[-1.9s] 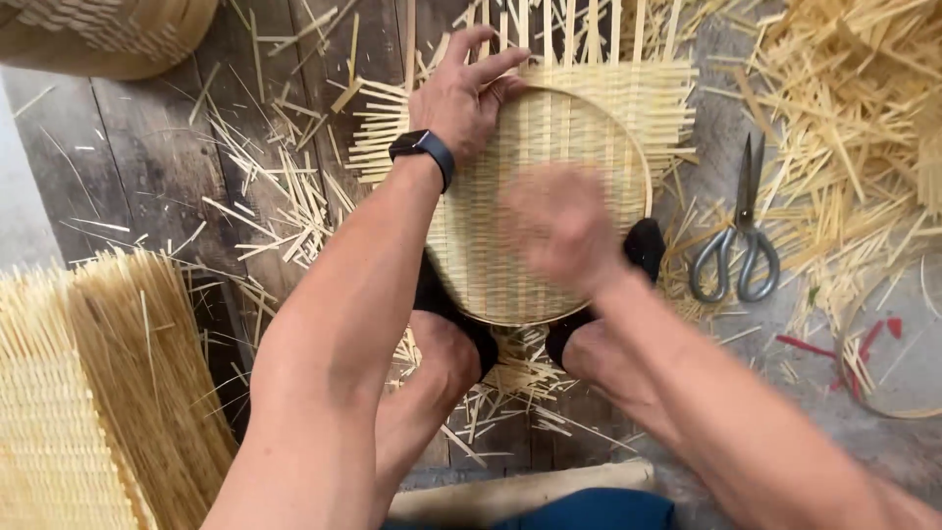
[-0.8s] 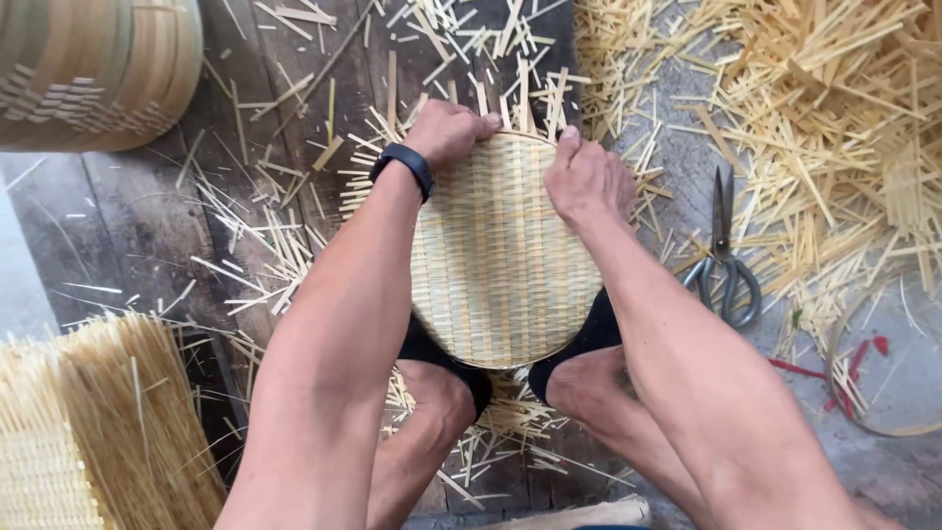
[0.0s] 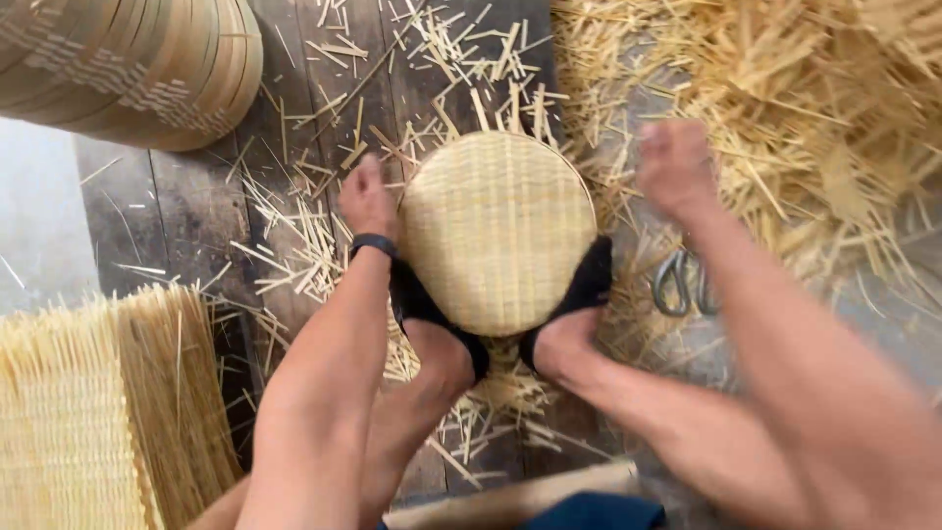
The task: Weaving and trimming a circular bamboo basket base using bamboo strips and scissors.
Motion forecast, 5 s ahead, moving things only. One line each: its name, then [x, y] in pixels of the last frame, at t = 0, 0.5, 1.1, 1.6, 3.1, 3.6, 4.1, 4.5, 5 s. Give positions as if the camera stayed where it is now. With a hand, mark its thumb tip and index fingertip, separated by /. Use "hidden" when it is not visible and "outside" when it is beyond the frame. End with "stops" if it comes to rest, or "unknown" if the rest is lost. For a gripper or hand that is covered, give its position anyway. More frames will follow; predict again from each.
round woven bamboo tray with rim: [497, 233] [497, 233] [544, 169] [523, 261] [514, 258] [511, 254] [510, 254] [509, 266] [503, 260]
large metal scissors: [683, 265] [683, 265] [683, 265] [683, 265] [633, 259] [629, 230] [627, 219] [620, 227] [618, 225]
left hand: [372, 157]/[377, 171] [360, 224]/[359, 233] [335, 196]/[377, 182] [387, 206]/[389, 218] [554, 270]/[486, 190] [553, 278]/[485, 191] [540, 297]/[504, 194] [530, 305]/[517, 195] [535, 320]/[508, 208]
right hand: [650, 135]/[658, 130] [743, 264]/[751, 254] [727, 197]/[679, 201] [657, 263]/[664, 253] [635, 276]/[661, 270] [645, 248]/[667, 257] [650, 240]/[659, 232] [639, 243]/[652, 242] [641, 240]/[654, 239]

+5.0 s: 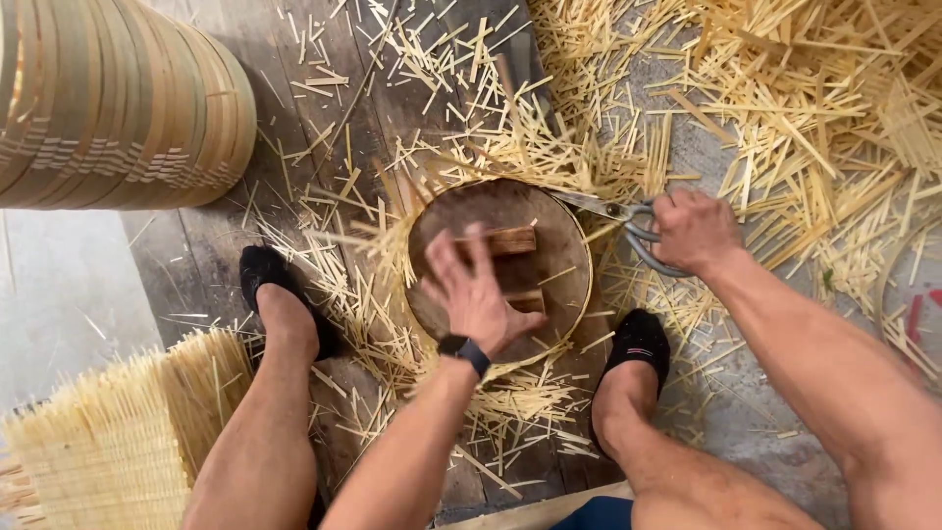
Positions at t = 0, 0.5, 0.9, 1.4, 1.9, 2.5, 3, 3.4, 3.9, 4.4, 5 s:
large metal scissors: [624, 213] [615, 216] [611, 224] [609, 243] [587, 206] [604, 213] [619, 213] [603, 210] [620, 214] stops
left hand: [537, 330]/[486, 223] [544, 317]/[469, 233] [547, 321]/[473, 237] [549, 321]/[473, 237] [546, 326]/[475, 238] [528, 329]/[480, 233] [545, 305]/[483, 225] [535, 324]/[500, 231] [510, 333]/[525, 246] [496, 316]/[526, 263] [497, 327]/[532, 286]
right hand: [654, 225]/[670, 223] [639, 237]/[656, 228] [631, 240]/[654, 234] [618, 270]/[656, 243] [599, 223]/[639, 196] [629, 241]/[641, 203] [648, 235]/[659, 221] [602, 204]/[627, 201] [634, 226]/[649, 206] [642, 226]/[658, 215] [654, 218]/[664, 213]

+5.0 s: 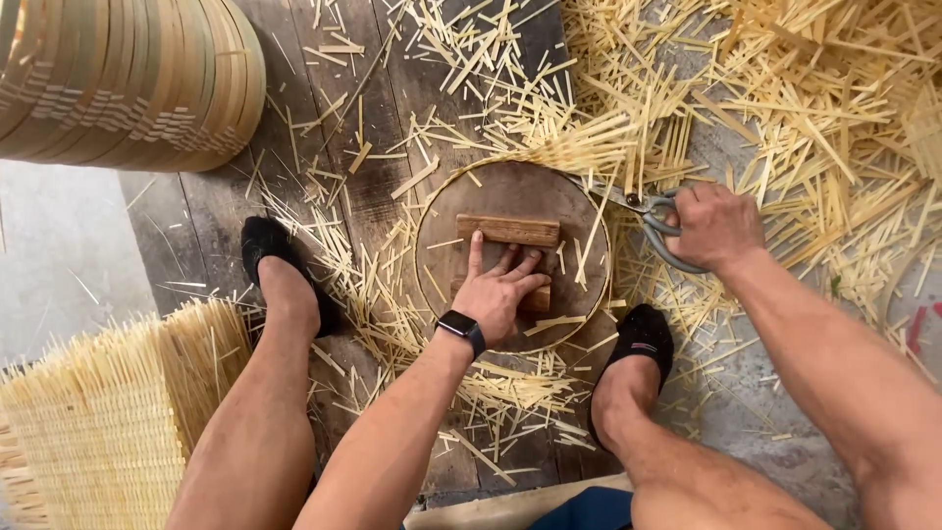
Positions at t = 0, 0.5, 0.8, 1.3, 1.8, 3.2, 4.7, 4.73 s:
round woven bamboo tray with rim: [512, 256] [514, 260] [514, 261] [515, 266] [516, 268] [514, 273] [548, 251] [550, 245]
round dark wooden mold with two handles: [512, 256] [514, 260] [514, 261] [515, 266] [516, 268] [514, 276] [548, 251] [550, 245]
large metal scissors: [642, 206] [639, 211] [613, 202] [608, 193] [599, 190] [740, 209] stops
left hand: [508, 317]/[546, 277] [544, 306]/[511, 245] [570, 248]/[470, 224] [574, 281]/[485, 221] [565, 305]/[504, 220] [582, 210]/[569, 197] [465, 298]/[467, 310] [479, 303]/[478, 315]
right hand: [674, 216]/[685, 212] [673, 222]/[686, 218] [633, 214]/[665, 205] [655, 213]/[665, 205] [634, 208]/[650, 181] [598, 273]/[604, 268] [639, 270]/[649, 267] [638, 274]/[647, 270]

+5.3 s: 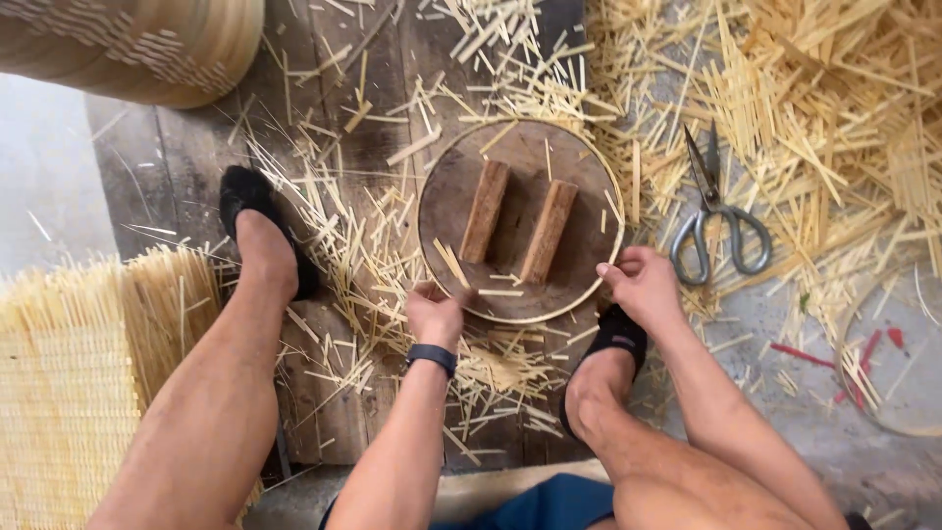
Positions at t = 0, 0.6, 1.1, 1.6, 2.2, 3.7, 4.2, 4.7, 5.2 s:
round woven bamboo tray with rim: [521, 221] [545, 153] [580, 139] [396, 134] [500, 202] outside outside outside outside
round dark wooden mold with two handles: [521, 221] [559, 179] [578, 187] [573, 268] hidden [511, 206] stops
left hand: [466, 292]/[440, 288] [524, 219]/[459, 168] [547, 185]/[522, 149] [256, 81]/[273, 153] [409, 113]/[413, 151] outside outside [118, 271]/[35, 210] [252, 356]/[247, 261]
right hand: [599, 266]/[616, 260] [534, 211]/[550, 181] [544, 234]/[543, 189] [576, 283]/[569, 253] [602, 329]/[590, 309] [607, 320]/[600, 311] [603, 317]/[598, 309] [603, 309]/[597, 301] [611, 296]/[605, 287]

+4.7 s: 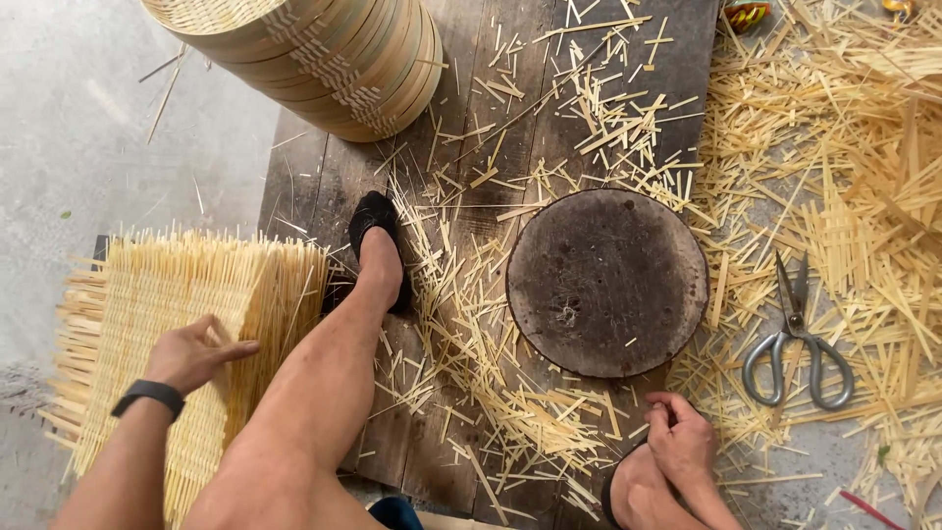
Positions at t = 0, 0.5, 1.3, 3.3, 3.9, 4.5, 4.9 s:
square woven bamboo mat: [162, 331] [365, 209] [619, 292] [612, 286] stops
thin bamboo hoop: hidden hidden hidden outside [769, 309] [742, 274] [665, 294]
left hand: [300, 251]/[278, 191] [430, 344]/[463, 271] [547, 310]/[513, 274] [699, 341]/[678, 270] [559, 230]/[564, 274] [697, 369]/[680, 341] [487, 202]/[495, 231]
right hand: [658, 406]/[652, 397] [670, 395]/[664, 385] [715, 323]/[720, 313] outside outside outside/[937, 240] [892, 255]/[830, 266]

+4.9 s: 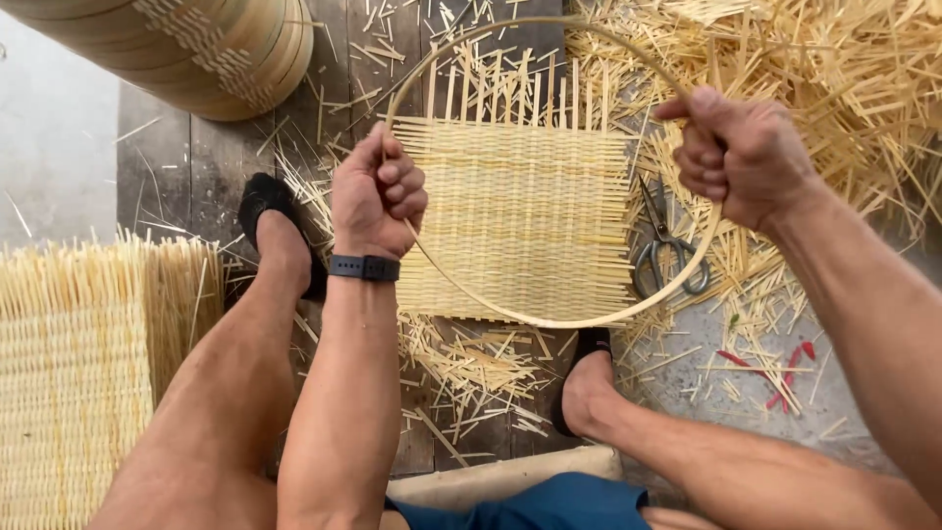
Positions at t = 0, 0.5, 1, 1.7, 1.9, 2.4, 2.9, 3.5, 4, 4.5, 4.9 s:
thin bamboo hoop: [553, 172] [564, 230] [521, 205] [512, 208] [511, 212] [511, 218] [500, 218] [525, 194] [521, 202] [512, 215] [514, 222]
left hand: [374, 124]/[389, 148] [400, 149]/[409, 172] [416, 184]/[411, 183] [421, 202]/[417, 203] [423, 208]/[417, 208] [422, 213]/[420, 208] [414, 210]/[408, 209] [516, 113]/[513, 112] [518, 118]/[508, 129] [517, 130]/[504, 144] [464, 144]/[454, 163]
right hand: [703, 93]/[666, 118] [660, 160]/[634, 136] [615, 204]/[619, 176] [598, 212]/[605, 203] [597, 213]/[606, 205] [596, 215]/[604, 211] [583, 213]/[592, 207] [481, 277]/[487, 216] [530, 122]/[533, 131] [565, 130]/[561, 170] [562, 136]/[561, 178]

